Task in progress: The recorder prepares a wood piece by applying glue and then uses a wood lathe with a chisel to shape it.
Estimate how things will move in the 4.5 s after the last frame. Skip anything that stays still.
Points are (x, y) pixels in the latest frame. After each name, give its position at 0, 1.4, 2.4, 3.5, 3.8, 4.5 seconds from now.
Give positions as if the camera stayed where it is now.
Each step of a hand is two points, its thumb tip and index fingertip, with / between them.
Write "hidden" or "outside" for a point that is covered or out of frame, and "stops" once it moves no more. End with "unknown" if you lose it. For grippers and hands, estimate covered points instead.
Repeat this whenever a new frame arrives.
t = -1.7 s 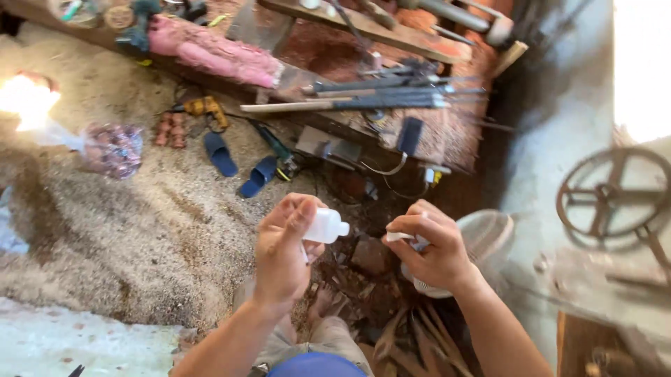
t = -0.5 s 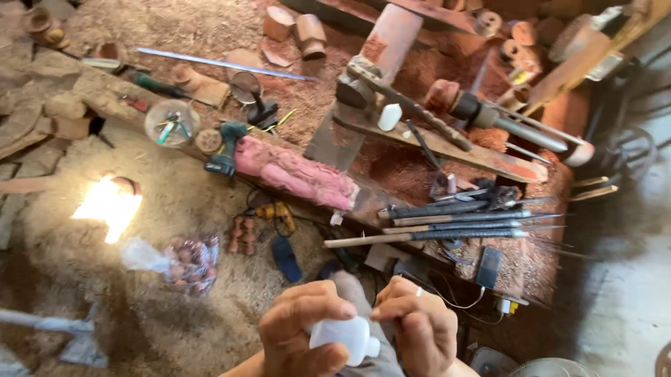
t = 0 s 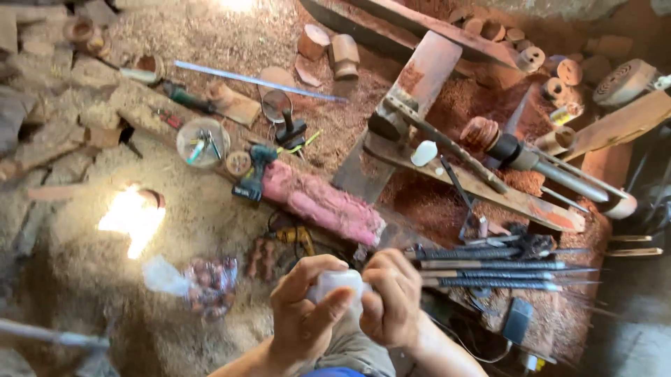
small translucent plastic bottle: (339, 287) (441, 104) (422, 57) (413, 123) (430, 158) (441, 174)
white pointed nozzle cap: hidden (469, 109) (436, 55) (424, 151) hidden hidden
white pointed nozzle cap: hidden (437, 66) hidden (400, 116) (414, 151) (419, 152)
left hand: (342, 283)/(338, 261) (442, 105)/(446, 102) (425, 56)/(426, 61) (409, 116)/(414, 121) (431, 147)/(431, 157) (424, 177)/(432, 163)
right hand: (358, 293)/(363, 278) (463, 111)/(471, 104) (432, 54)/(436, 54) (423, 153)/(428, 149) (432, 171)/(435, 164) (454, 175)/(434, 173)

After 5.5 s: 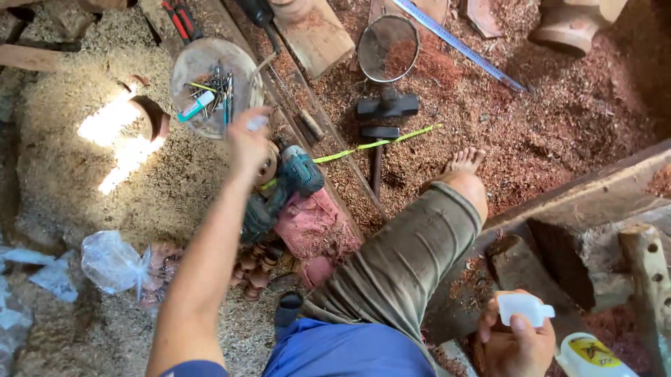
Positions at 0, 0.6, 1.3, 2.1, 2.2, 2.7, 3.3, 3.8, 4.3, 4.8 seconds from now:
small translucent plastic bottle: (523, 309) (504, 354) outside outside outside outside outside outside outside outside
large white glue bottle with yellow label: (593, 358) (593, 358) (593, 358) outside outside outside outside outside outside outside
white pointed nozzle cap: (256, 123) (240, 92) hidden hidden hidden hidden hidden hidden hidden hidden
left hand: (261, 128)/(267, 110) (296, 122)/(296, 121) (549, 324)/(535, 367) (577, 375)/(646, 367) outside outside outside outside outside outside
right hand: (519, 318)/(513, 306) (502, 356)/(494, 343) outside outside outside outside outside outside outside outside

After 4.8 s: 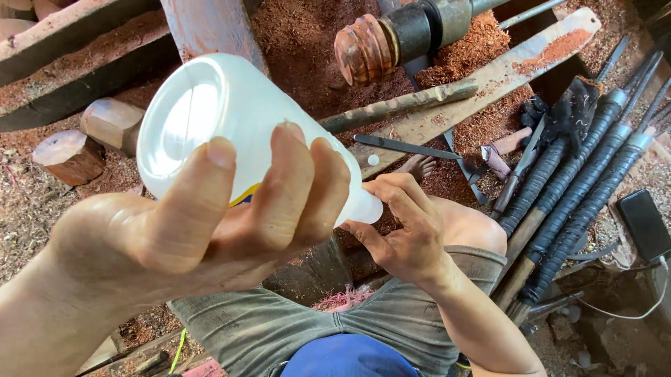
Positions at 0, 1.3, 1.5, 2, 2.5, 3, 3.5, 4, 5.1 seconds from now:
left hand: (304, 191)/(311, 139) (291, 189)/(300, 147) (310, 197)/(309, 146) (312, 194)/(316, 149) (320, 185)/(306, 151) (326, 188)/(305, 147) (312, 180)/(305, 143) (293, 175)/(301, 149) (315, 179)/(326, 145)

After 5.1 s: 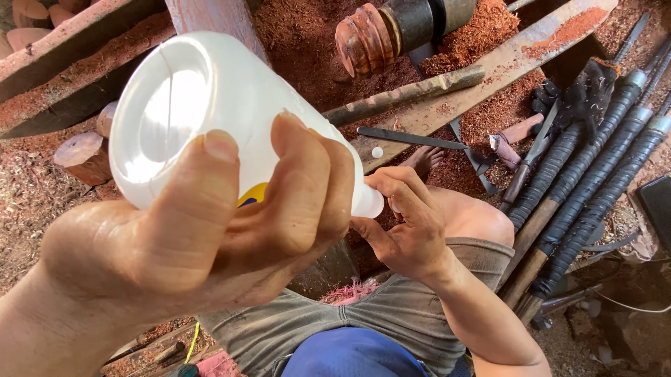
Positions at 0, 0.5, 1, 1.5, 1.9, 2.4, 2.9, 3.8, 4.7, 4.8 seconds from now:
large white glue bottle with yellow label: (225, 128) (235, 127) (242, 129) (242, 130) (244, 130) (245, 129) (245, 131) (239, 132) stops
left hand: (292, 171)/(297, 135) (305, 173)/(306, 137) (303, 165)/(307, 138) (304, 164)/(312, 135) (308, 164)/(316, 134) (307, 162)/(311, 134) (305, 160)/(320, 133) (301, 163)/(312, 140) (313, 169)/(310, 137) (313, 172)/(310, 141)

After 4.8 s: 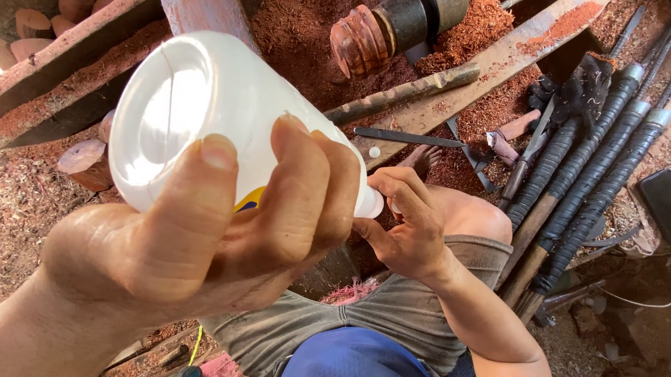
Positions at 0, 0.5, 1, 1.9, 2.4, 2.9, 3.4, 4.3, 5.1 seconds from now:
small translucent plastic bottle: (372, 203) (370, 199) (361, 193) (333, 198) (392, 199) (390, 198) (374, 199) (367, 181) (349, 173)
large white glue bottle with yellow label: (226, 128) (218, 144) (200, 165) (219, 186) (272, 205) (272, 201) (266, 201) (224, 203) (205, 236)
white pointed nozzle cap: hidden (398, 206) (364, 204) (305, 200) hidden hidden hidden hidden hidden
left hand: (302, 167)/(297, 136) (267, 179)/(255, 140) (218, 178)/(201, 158) (228, 192)/(180, 171) (278, 220)/(236, 189) (279, 219)/(233, 182) (274, 219)/(228, 183) (249, 204)/(188, 189) (224, 232)/(183, 226)
right hand: (349, 224)/(366, 181) (345, 218)/(366, 184) (315, 209)/(333, 176) (273, 221)/(288, 183) (324, 233)/(344, 183) (320, 236)/(343, 179) (300, 234)/(326, 179) (313, 206)/(326, 171) (329, 184)/(338, 160)

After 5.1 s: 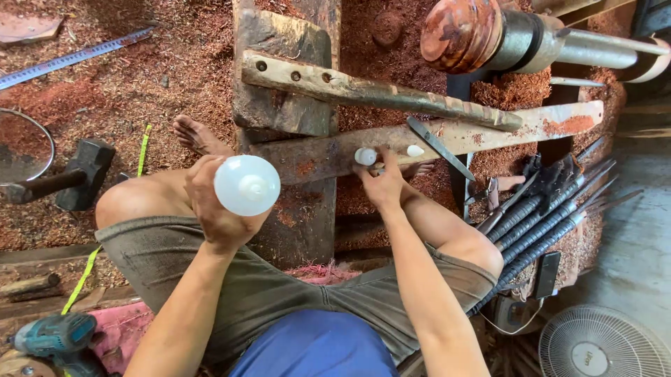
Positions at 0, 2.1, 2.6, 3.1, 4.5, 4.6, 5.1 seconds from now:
small translucent plastic bottle: (366, 157) hidden hidden (322, 163) (422, 164) (422, 166) (403, 174)
large white glue bottle with yellow label: (246, 185) outside outside hidden hidden hidden hidden
white pointed nozzle cap: hidden hidden hidden (382, 215) (427, 183) (428, 185) (425, 195)
tiny white glue bottle cap: (415, 151) outside hidden hidden hidden hidden hidden
left hand: (268, 188)/(223, 163) outside outside outside (404, 191)/(419, 165) (407, 193)/(421, 166) (399, 205)/(412, 176)

